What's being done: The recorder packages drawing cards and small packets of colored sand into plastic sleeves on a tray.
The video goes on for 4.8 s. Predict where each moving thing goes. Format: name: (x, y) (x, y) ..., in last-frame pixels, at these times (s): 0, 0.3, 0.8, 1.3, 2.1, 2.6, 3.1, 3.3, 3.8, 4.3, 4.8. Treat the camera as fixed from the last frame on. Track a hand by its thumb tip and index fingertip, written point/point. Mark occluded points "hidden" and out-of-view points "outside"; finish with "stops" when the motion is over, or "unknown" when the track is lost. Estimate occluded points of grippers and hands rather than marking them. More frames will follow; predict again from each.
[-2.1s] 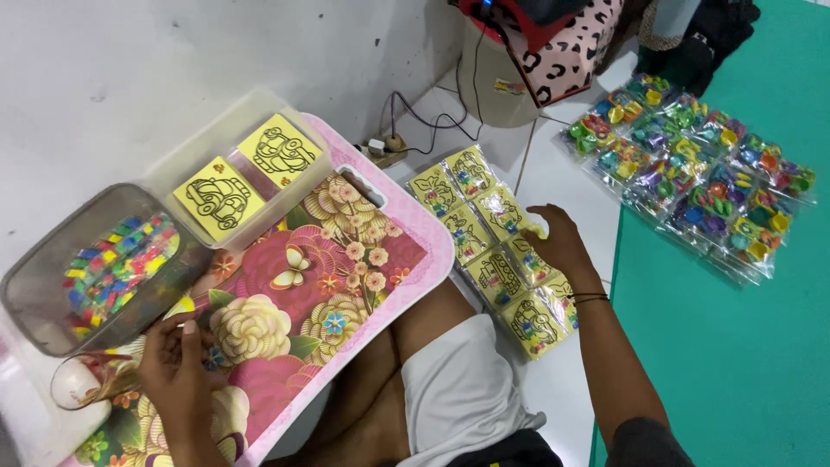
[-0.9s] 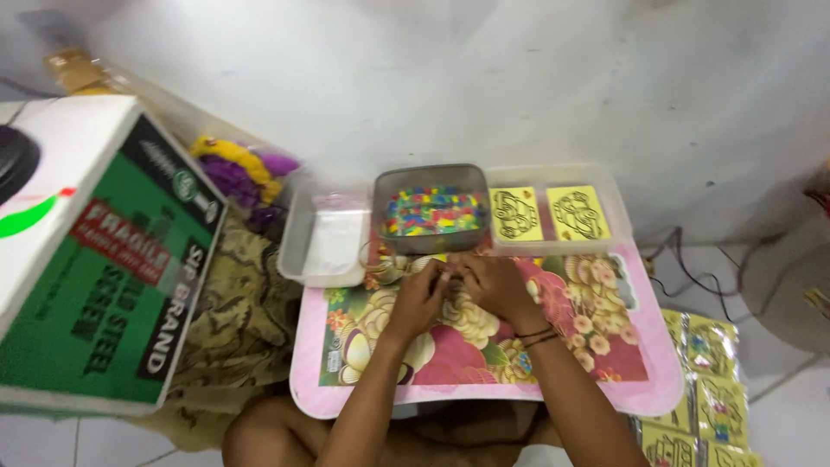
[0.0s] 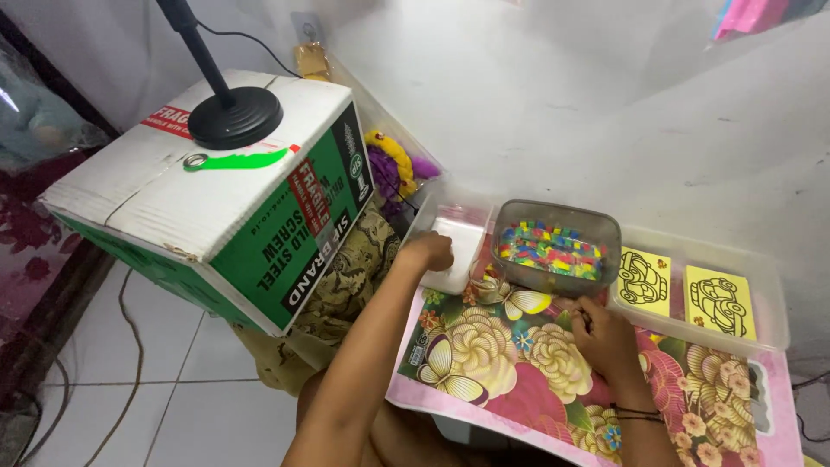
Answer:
clear plastic sleeve: (456, 246) (460, 245) (473, 220) (577, 297) (559, 328) (576, 325) stops
left hand: (448, 252)/(447, 245) (444, 257)/(443, 251) (454, 214)/(477, 208) (525, 291)/(564, 288) (529, 339)/(534, 301) (555, 326)/(555, 330) (553, 319)/(551, 323) (553, 317)/(550, 324) (552, 316)/(545, 322) (548, 314)/(544, 322) (550, 315)/(549, 316)
right hand: (573, 313)/(578, 313) (573, 313)/(579, 315) (578, 316)/(582, 318) (630, 321)/(592, 328) (596, 322)/(589, 330) (612, 320)/(603, 324) (621, 327)/(610, 328) (622, 332)/(614, 333) (624, 332)/(620, 332) (629, 329)/(620, 330) (618, 336)/(605, 329)

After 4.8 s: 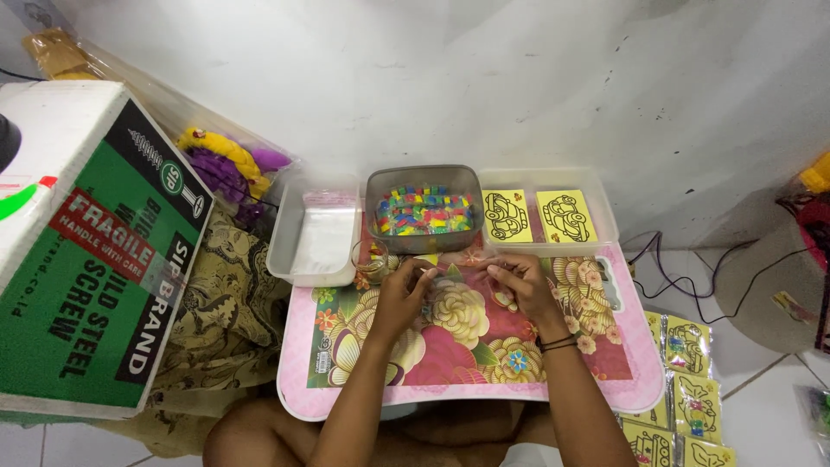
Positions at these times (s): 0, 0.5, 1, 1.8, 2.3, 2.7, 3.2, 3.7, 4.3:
clear plastic sleeve: (460, 270) (463, 270) (466, 265) (470, 266) (483, 260) (468, 253) (469, 252) (470, 250) (463, 252)
yellow car drawing cards: (506, 217) (506, 217) (506, 217) (506, 217) (506, 217) (506, 217) (510, 209) (519, 203) (563, 223)
left hand: (433, 271)/(433, 272) (436, 275)/(437, 272) (436, 274)/(431, 290) (431, 271)/(434, 277) stops
right hand: (493, 269)/(482, 266) (502, 252)/(479, 259) (514, 248)/(486, 247) (531, 248)/(513, 255) (551, 234)/(539, 241) (533, 214)/(538, 216) (516, 229)/(536, 226) (524, 221)/(539, 226) (590, 222)/(591, 220)

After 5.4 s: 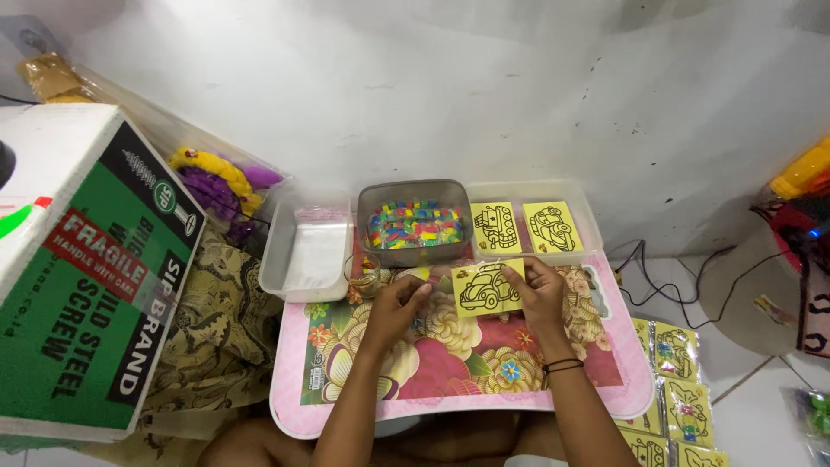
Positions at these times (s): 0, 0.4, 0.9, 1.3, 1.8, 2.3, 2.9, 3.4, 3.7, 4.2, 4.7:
yellow car drawing cards: (489, 287) (466, 290) (463, 288) (455, 285) (443, 287) (436, 293) (433, 290) stops
right hand: (506, 270)/(506, 264) (485, 286)/(488, 269) (496, 279)/(496, 268) (491, 281)/(490, 273) (484, 283)/(480, 279) (477, 290)/(473, 284) (492, 276)/(476, 274) (484, 290)/(476, 277) (474, 300)/(471, 276) (475, 295)/(474, 277) (501, 271)/(494, 283)

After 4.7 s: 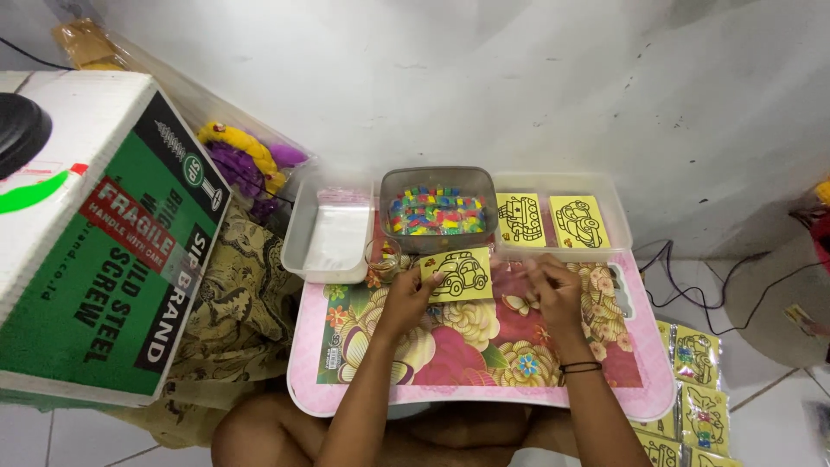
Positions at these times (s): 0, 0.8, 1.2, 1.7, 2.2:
right hand: (528, 265)/(519, 277) (468, 199)/(467, 195) (483, 204)/(473, 207) (484, 206)/(480, 209) (485, 205)/(480, 202)

